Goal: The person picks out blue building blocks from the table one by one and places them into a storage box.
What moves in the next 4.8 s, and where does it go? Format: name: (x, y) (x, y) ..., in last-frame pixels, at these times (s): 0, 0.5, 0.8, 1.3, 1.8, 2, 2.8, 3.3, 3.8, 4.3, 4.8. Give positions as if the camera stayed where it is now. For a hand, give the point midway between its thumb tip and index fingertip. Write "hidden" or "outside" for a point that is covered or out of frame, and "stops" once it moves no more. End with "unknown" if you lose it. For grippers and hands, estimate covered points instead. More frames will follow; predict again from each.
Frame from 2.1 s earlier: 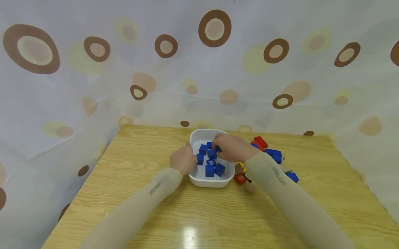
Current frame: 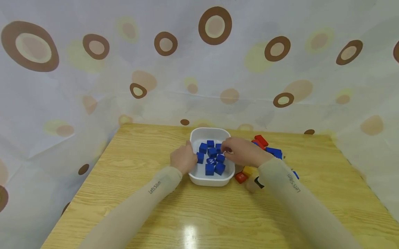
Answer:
blue cube block: hidden (247, 160) (247, 160) (248, 160) (248, 159) (248, 158) (242, 151) (225, 148) (208, 157) (202, 160) (202, 161)
right hand: (226, 153) (242, 155) (248, 157) (249, 160) (247, 160) (248, 158) (243, 150) (226, 149) (210, 156) (206, 159) (206, 160)

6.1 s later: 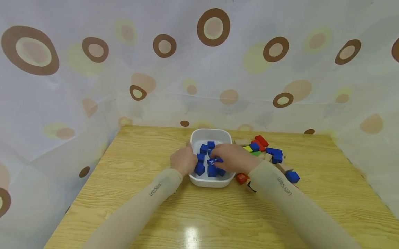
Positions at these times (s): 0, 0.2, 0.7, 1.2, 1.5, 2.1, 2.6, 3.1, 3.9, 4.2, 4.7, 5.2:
blue cube block: (292, 177) (292, 177) hidden hidden hidden (290, 176) (292, 177) (291, 177) (274, 165) (261, 158) (237, 151) (214, 143)
right hand: (217, 161) (225, 160) (248, 163) (266, 167) (275, 170) (284, 175) (288, 176) (288, 177) (272, 165) (260, 158) (236, 151) (215, 143)

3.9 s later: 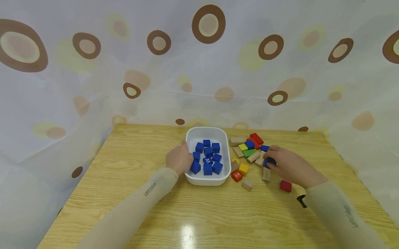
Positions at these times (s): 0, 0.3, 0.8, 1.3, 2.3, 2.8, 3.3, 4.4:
blue cube block: (269, 163) (256, 156) (232, 149) (210, 142) (195, 139) (195, 143) stops
right hand: (267, 162) (255, 156) (232, 149) (211, 142) (197, 137) (197, 142) (199, 142) (233, 148)

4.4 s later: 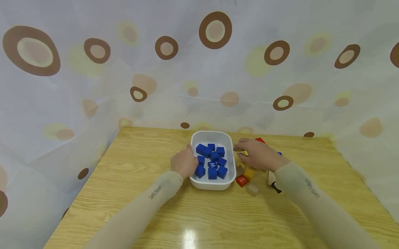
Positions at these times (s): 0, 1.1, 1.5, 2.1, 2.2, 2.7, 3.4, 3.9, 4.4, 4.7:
blue cube block: hidden hidden (276, 157) (275, 160) (275, 160) (274, 159) (258, 147) (234, 143) (214, 139) (209, 139)
right hand: (238, 152) (266, 158) (271, 155) (272, 156) (272, 157) (273, 158) (255, 149) (233, 143) (216, 138) (211, 137)

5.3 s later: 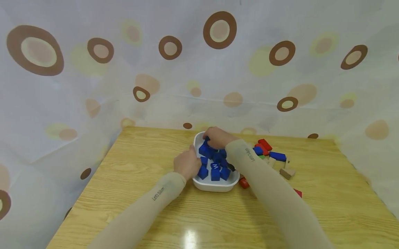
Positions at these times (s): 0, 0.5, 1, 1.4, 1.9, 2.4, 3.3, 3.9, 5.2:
long blue block: (277, 156) (277, 156) (277, 156) (277, 156) hidden hidden (277, 155) (276, 154) (224, 139)
right hand: (210, 140) (210, 146) (211, 145) (218, 145) (237, 148) (262, 149) (277, 155) (277, 155) (228, 140)

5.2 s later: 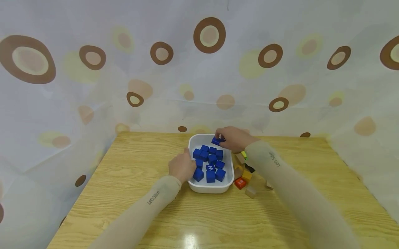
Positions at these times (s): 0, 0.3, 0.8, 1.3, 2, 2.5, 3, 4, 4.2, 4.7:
small rounded blue block: (252, 150) (252, 150) (252, 150) (252, 150) (252, 150) (252, 150) (252, 150) (252, 150) (252, 149) (243, 146)
right hand: (222, 142) (217, 141) (219, 142) (219, 144) (217, 141) (237, 144) (251, 149) (252, 150) (253, 149) (243, 146)

